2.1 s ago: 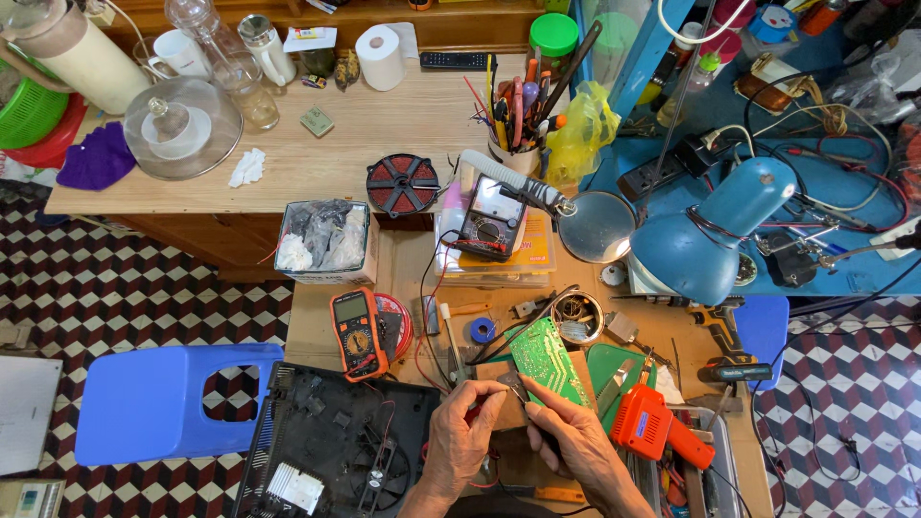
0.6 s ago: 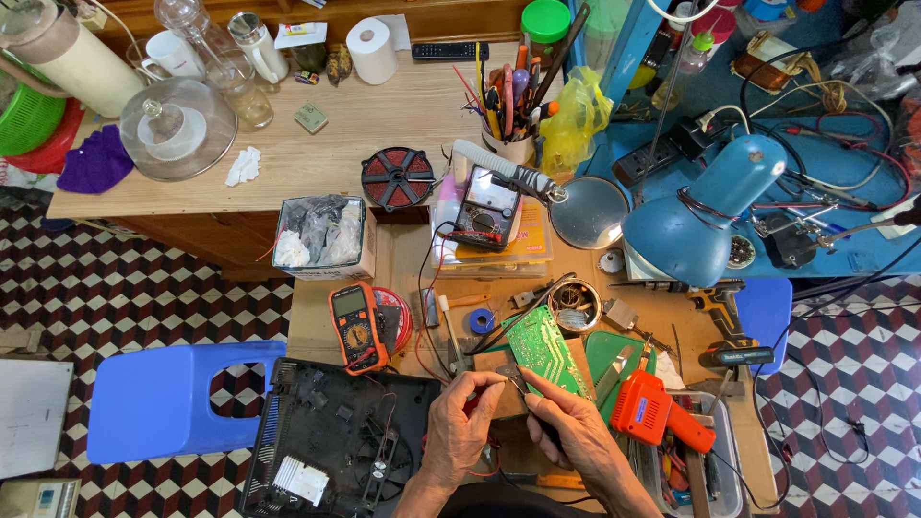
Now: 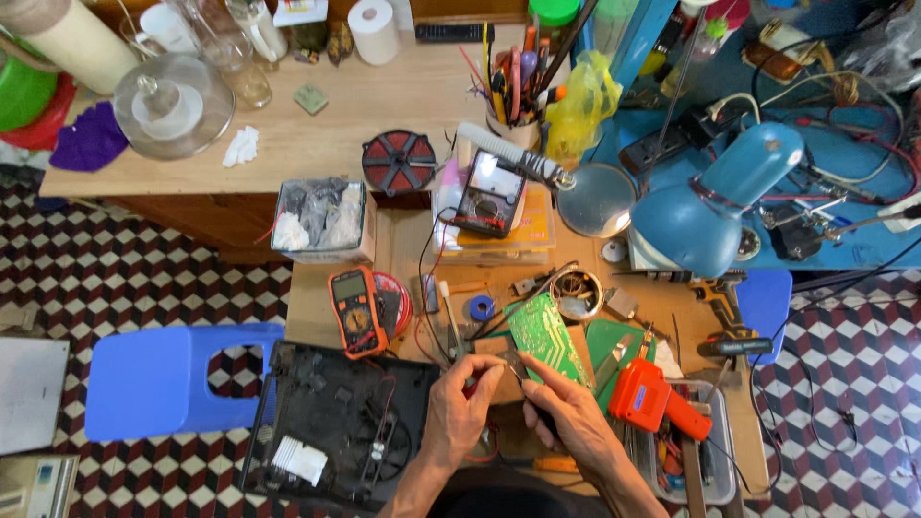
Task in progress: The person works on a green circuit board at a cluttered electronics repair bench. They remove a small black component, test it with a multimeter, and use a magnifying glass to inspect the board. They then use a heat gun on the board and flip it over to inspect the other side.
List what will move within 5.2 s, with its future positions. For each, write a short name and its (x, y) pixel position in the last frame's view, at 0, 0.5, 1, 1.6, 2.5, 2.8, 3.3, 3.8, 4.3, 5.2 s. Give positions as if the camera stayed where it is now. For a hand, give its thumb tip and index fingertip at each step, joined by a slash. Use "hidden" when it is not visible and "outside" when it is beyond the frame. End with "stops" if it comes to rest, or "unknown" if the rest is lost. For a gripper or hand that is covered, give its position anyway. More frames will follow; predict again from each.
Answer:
small black electronic component: (512, 361) (516, 371) (514, 370) (504, 368) (447, 389) (449, 400) hidden hidden hidden hidden
black multimeter probe: (541, 410) (538, 421) (532, 419) (522, 415) (484, 413) stops
red multimeter probe: (471, 387) (472, 390) (469, 388) (458, 386) (407, 419) (406, 430) (425, 405) (424, 407) (423, 409) (415, 409)
left hand: (498, 369)/(498, 364) (500, 377)/(505, 375) (497, 375)/(503, 375) (485, 369)/(490, 375) (430, 402)/(435, 401) (434, 412)/(437, 410) (449, 384)/(456, 388) (449, 387)/(455, 390) (447, 389)/(453, 393) (440, 390)/(447, 394)
right hand: (532, 383)/(524, 356) (525, 386)/(518, 364) (521, 385)/(517, 364) (519, 382)/(514, 366) (518, 227)/(528, 215) (514, 219)/(525, 209) (515, 212)/(529, 215) stops

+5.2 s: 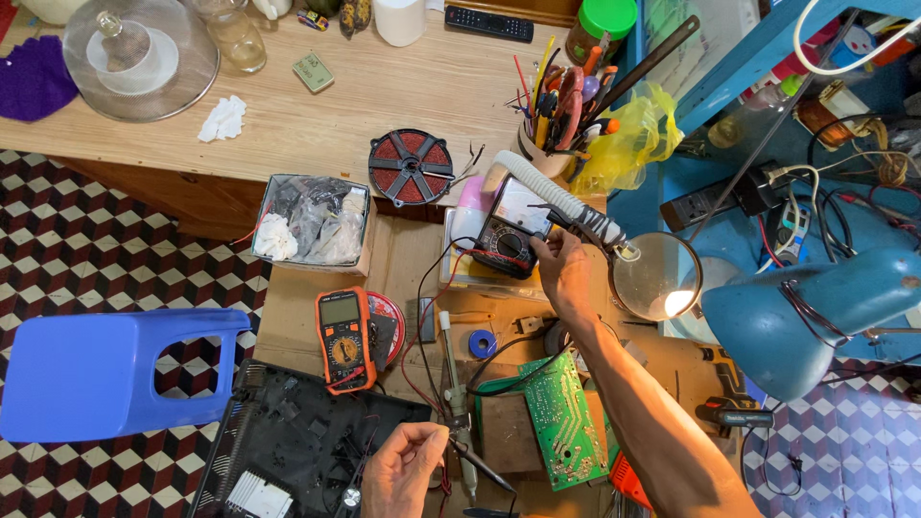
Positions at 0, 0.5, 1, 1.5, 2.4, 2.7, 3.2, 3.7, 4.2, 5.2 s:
small black electronic component: hidden (471, 426) (504, 495) outside (538, 493) (542, 488) (540, 478) (537, 475) (532, 474) (515, 473)
black multimeter probe: (482, 465) (482, 465) outside (571, 512) (577, 488) (568, 478) (555, 476) (548, 473) (542, 473) (539, 510)
red multimeter probe: (407, 455) (421, 450) (445, 499) outside outside (491, 512) (491, 506) (492, 501) (492, 501) (480, 496)
left hand: (438, 438)/(444, 438) (453, 436)/(456, 432) (478, 497)/(482, 493) outside (518, 512)/(525, 490) (529, 499)/(528, 482) (527, 494)/(524, 482) (527, 490)/(525, 473) (524, 486)/(520, 473) (508, 476)/(503, 465)
right hand: (534, 240)/(546, 245) (501, 450)/(505, 426) outside outside (557, 495)/(554, 476) (550, 487)/(548, 478) (542, 488)/(537, 478) (535, 487)/(533, 476) (531, 486)/(526, 477) (551, 488)/(529, 462)

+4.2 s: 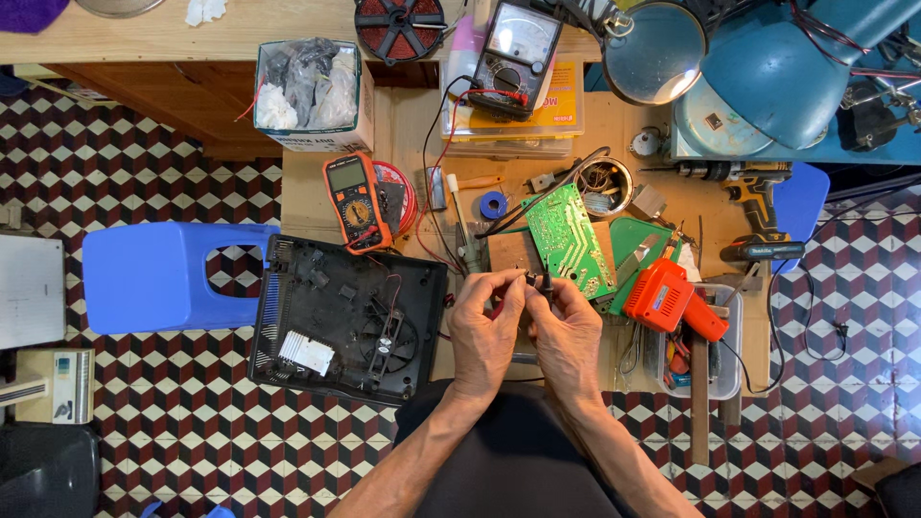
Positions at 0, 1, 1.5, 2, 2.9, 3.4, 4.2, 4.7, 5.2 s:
small black electronic component: (531, 278) (515, 279) (515, 283) (514, 280) stops
black multimeter probe: (547, 288) (544, 319) (536, 330) (535, 327) stops
red multimeter probe: (492, 301) (482, 300) (481, 303) (480, 297) stops
left hand: (521, 284)/(518, 275) (506, 279)/(502, 272) (506, 282)/(500, 272) (502, 282)/(496, 269) stops
right hand: (531, 290)/(528, 286) (549, 285)/(530, 273) (533, 298)/(517, 279) (531, 296)/(516, 279) (524, 287)/(507, 272) (525, 289)/(509, 273) (534, 281)/(517, 267) stops

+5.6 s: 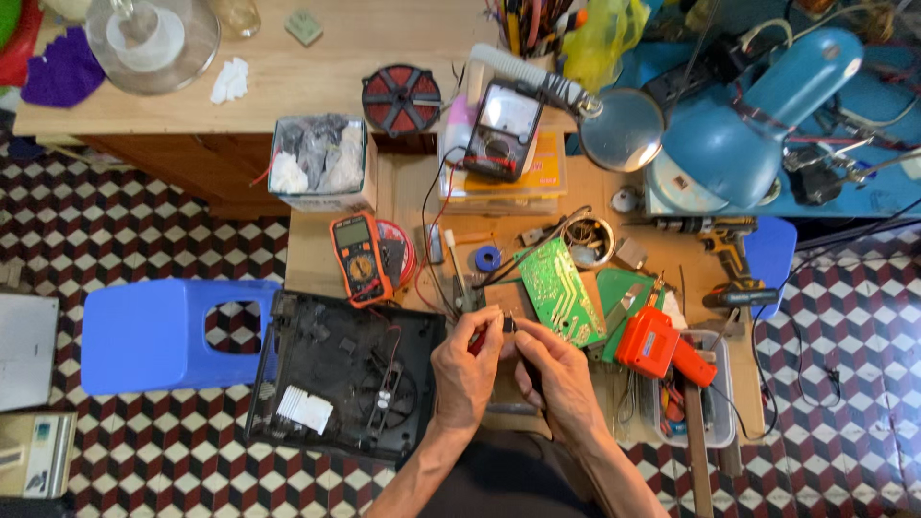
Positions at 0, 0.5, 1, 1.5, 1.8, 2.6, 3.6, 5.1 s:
small black electronic component: (508, 324) (510, 322) (513, 324) (511, 324) (520, 319) (528, 330) (530, 335) (525, 315)
black multimeter probe: (530, 370) (531, 368) (535, 370) (540, 370) (542, 332) (560, 322) (560, 322) (544, 350)
left hand: (497, 322)/(491, 312) (499, 321)/(493, 310) (502, 321)/(495, 313) (504, 322)/(500, 314) (510, 320)/(506, 312) (508, 332)/(513, 322) (513, 340)/(517, 331) (512, 322)/(506, 319)
right hand: (526, 337)/(510, 323) (526, 336)/(513, 320) (530, 337)/(515, 321) (531, 337)/(520, 323) (526, 328)/(524, 326) (542, 323)/(527, 320) (541, 324)/(527, 325) (530, 336)/(540, 307)

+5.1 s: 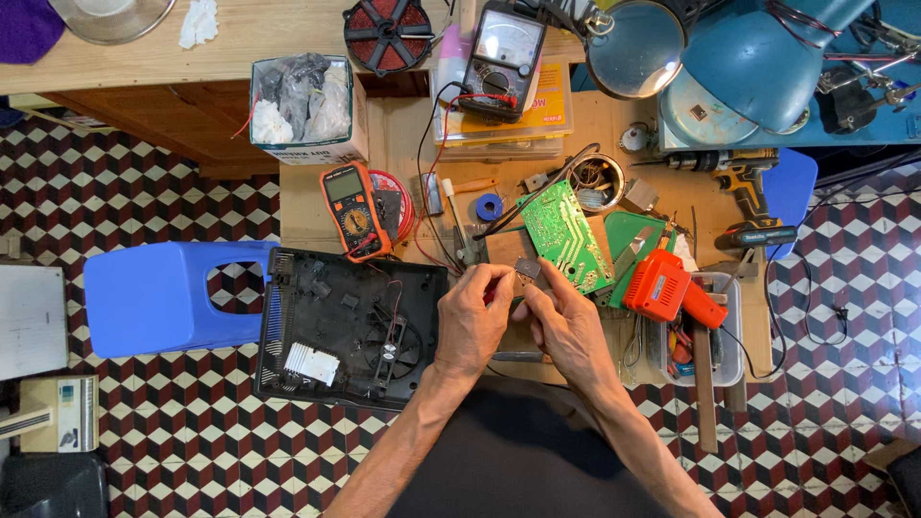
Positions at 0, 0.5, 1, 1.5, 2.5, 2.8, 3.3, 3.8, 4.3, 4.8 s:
small black electronic component: (527, 269) (527, 268) (524, 267) (520, 270) (534, 307) (574, 335) (578, 321) (572, 317) (580, 301) (578, 302)
black multimeter probe: (547, 304) (540, 308) (542, 305) (538, 307) (582, 359) (607, 373) (614, 337) (612, 324) (624, 308) (622, 307)
red multimeter probe: (489, 294) (490, 293) (488, 292) (484, 294) (490, 326) (529, 344) (548, 351) (541, 343) (540, 334) (544, 335)
left hand: (512, 277)/(507, 274) (510, 278)/(505, 275) (508, 276)/(502, 275) (506, 279)/(500, 279) (515, 310)/(512, 306) (559, 335)/(560, 332) (570, 337)/(567, 331) (561, 325)/(556, 320) (566, 317)/(560, 306) (572, 321)/(569, 313)
right hand: (532, 290)/(542, 258) (533, 293)/(539, 261) (531, 286)/(535, 259) (529, 287)/(529, 262) (576, 326)/(560, 319) (603, 328)/(581, 334) (594, 311)/(589, 325) (586, 309)/(581, 317) (594, 296)/(588, 303) (591, 295)/(586, 302)

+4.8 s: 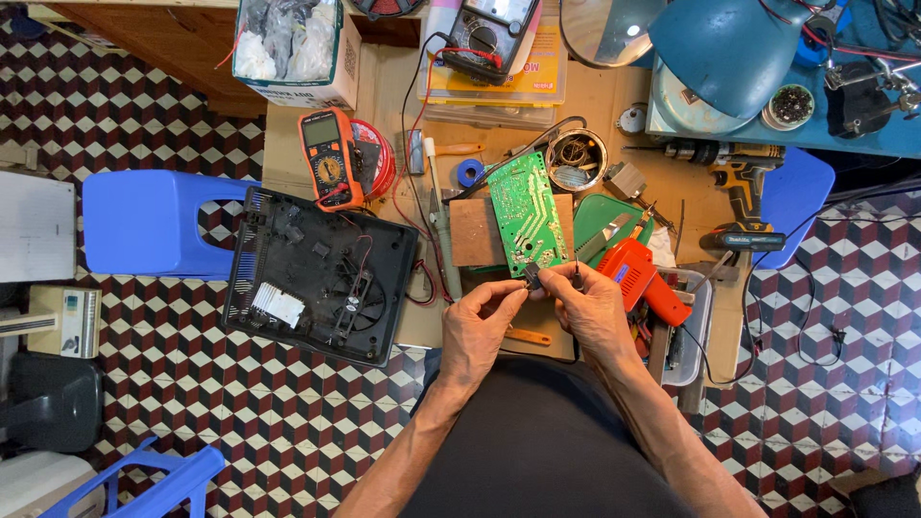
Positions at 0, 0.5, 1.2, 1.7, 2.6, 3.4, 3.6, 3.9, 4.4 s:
small black electronic component: (532, 276) (526, 274) (505, 271) (508, 273) (504, 275) (503, 269) (509, 272) (513, 269) (516, 264)
black multimeter probe: (578, 288) (571, 283) (534, 300) (535, 301) (529, 303) (535, 300) (562, 282) (551, 280) (549, 279)
red multimeter probe: (491, 305) (491, 303) (479, 303) (476, 305) (469, 308) (474, 299) (477, 298) (478, 298) (471, 289)
left hand: (521, 295)/(521, 286) (515, 291)/(514, 283) (500, 285)/(497, 279) (494, 291)/(490, 285) (488, 291)/(485, 285) (494, 285)/(491, 277) (500, 288)/(499, 280) (504, 287)/(504, 279) (498, 276)/(501, 265)
right hand: (548, 271)/(543, 278) (543, 266)/(540, 271) (521, 297)/(523, 256) (519, 303)/(516, 266) (515, 295)/(512, 266) (521, 293)/(518, 262) (542, 268)/(531, 260) (528, 268)/(528, 279) (528, 267)/(531, 272)

